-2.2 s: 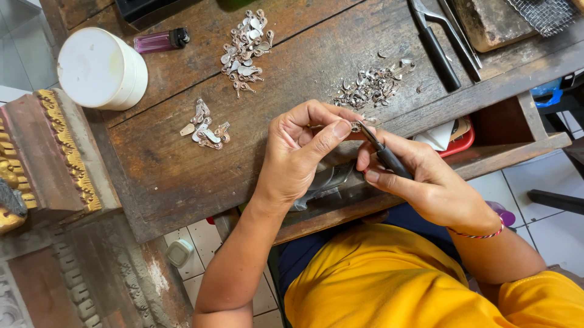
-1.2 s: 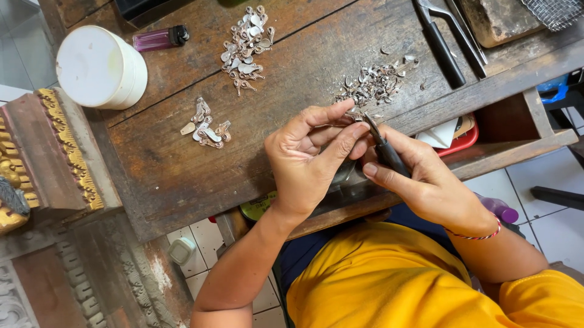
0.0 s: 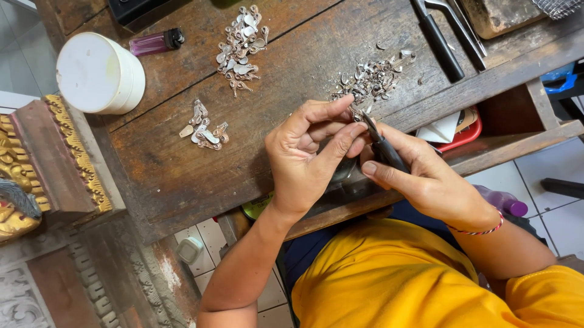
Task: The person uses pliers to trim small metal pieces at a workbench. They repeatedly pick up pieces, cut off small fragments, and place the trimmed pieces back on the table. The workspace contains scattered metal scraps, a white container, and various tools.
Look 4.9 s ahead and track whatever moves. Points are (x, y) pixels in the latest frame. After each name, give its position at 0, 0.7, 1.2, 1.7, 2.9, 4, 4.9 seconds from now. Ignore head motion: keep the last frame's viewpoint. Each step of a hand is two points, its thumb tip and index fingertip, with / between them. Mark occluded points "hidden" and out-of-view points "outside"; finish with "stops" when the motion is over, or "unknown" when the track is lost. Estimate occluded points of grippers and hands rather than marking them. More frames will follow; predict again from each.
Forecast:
left hand: (355, 130)/(348, 104) (352, 126)/(350, 99) (358, 130)/(352, 99) (359, 131)/(354, 103) (362, 137)/(351, 112) (363, 138)/(349, 114) (364, 137)/(346, 123)
right hand: (362, 166)/(351, 152) (365, 166)/(359, 161) (365, 169)/(362, 168) (372, 172)/(364, 170) (369, 172)/(364, 172) (362, 171)/(357, 171) (355, 161)/(350, 153)

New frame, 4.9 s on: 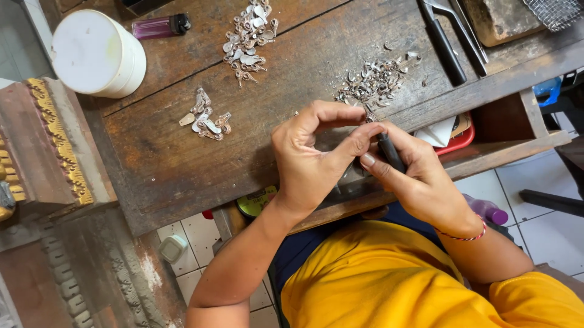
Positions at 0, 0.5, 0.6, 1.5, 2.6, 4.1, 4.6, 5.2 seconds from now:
black-handled cutting pliers: (387, 146) (393, 145) (392, 145) (397, 142) (400, 142) (391, 147) (390, 144) (385, 147)
small silver teardrop metal piece: (370, 117) (379, 125) (379, 125) (372, 122) (372, 115) (362, 108) (358, 103) (356, 104)
left hand: (375, 130)/(358, 115) (381, 134)/(374, 130) (382, 135)/(374, 131) (373, 128)/(369, 119) (368, 125)/(366, 116) (352, 109)/(362, 97) (351, 109)/(356, 95) (352, 110)/(357, 91)
right hand: (362, 156)/(356, 148) (369, 158)/(356, 136) (370, 160)/(356, 133) (373, 161)/(361, 139) (379, 159)/(373, 157) (373, 165)/(371, 168) (371, 162)/(364, 161) (370, 165)/(358, 161)

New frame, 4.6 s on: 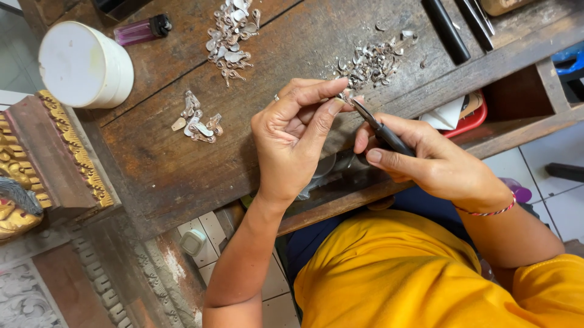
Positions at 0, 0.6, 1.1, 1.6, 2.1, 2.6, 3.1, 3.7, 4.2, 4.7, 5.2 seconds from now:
black-handled cutting pliers: (386, 135) (381, 138) (386, 139) (403, 130) (473, 88) (449, 101) (381, 101) (376, 105) (377, 110) (374, 109) (402, 116)
small silver teardrop metal piece: (345, 96) (343, 97) (347, 101) (324, 84) (310, 72) (315, 73) (332, 85) (334, 86) (334, 90) (332, 88) (328, 83)
left hand: (338, 103)/(343, 87) (339, 104)/(342, 84) (341, 107)/(347, 89) (314, 92)/(327, 87) (304, 88)/(311, 60) (313, 88)/(319, 63) (325, 97)/(332, 78) (333, 99)/(335, 79) (330, 101)/(338, 82) (329, 99)/(336, 82) (324, 95)/(331, 77)
right hand: (367, 155)/(360, 154) (365, 159)/(354, 155) (363, 156)/(358, 156) (379, 151)/(372, 144) (435, 81)/(446, 67) (421, 83)/(423, 71) (390, 93)/(364, 64) (385, 98)/(361, 68) (380, 103)/(361, 75) (392, 109)/(359, 78) (380, 112)/(375, 84)

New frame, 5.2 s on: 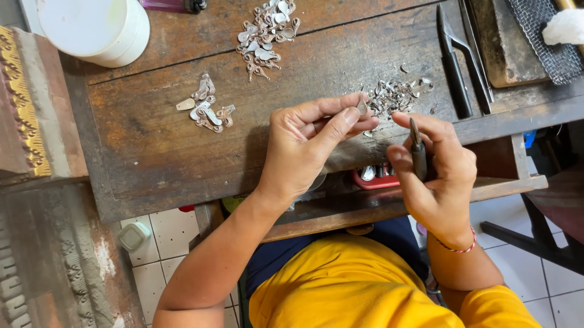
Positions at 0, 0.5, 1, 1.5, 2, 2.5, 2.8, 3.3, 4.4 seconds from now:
black-handled cutting pliers: (418, 153) (468, 131) (495, 121) (414, 147) (408, 153) (405, 158) (402, 157) (407, 149) (386, 149)
small silver teardrop metal piece: (361, 107) (357, 106) (356, 101) (372, 111) (379, 124) (379, 127) (380, 125) (370, 114) (360, 117)
left hand: (356, 116)/(363, 101) (361, 119)/(364, 104) (353, 111)/(360, 91) (367, 123)/(377, 105) (375, 134)/(387, 115) (375, 137)/(387, 120) (374, 137)/(385, 120) (359, 122)/(371, 104) (355, 115)/(361, 100)
right hand: (398, 144)/(401, 119) (436, 120)/(445, 94) (455, 117)/(461, 105) (408, 138)/(399, 117) (400, 144)/(393, 121) (399, 158)/(392, 134) (392, 158)/(387, 138) (399, 146)/(393, 129) (398, 148)/(382, 118)

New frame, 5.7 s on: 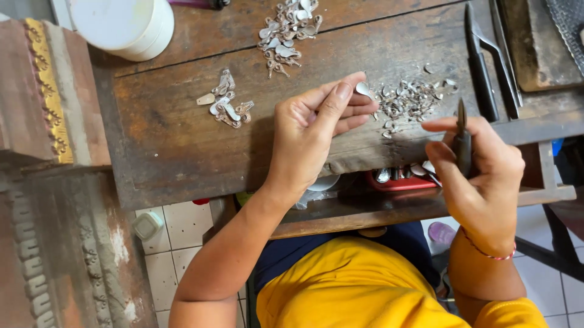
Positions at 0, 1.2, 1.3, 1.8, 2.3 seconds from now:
black-handled cutting pliers: (462, 143) (438, 167) (441, 160) (425, 155) (423, 158)
small silver teardrop metal piece: (363, 89) (392, 113) (396, 120) (397, 131) (395, 131)
left hand: (347, 91)/(364, 76) (391, 123)/(384, 113) (395, 126)/(390, 117) (394, 142)/(394, 122) (393, 143)/(393, 126)
right hand: (434, 143)/(428, 132) (424, 156)/(423, 142) (430, 148)/(429, 131) (427, 161)/(413, 120) (418, 157)/(407, 121)

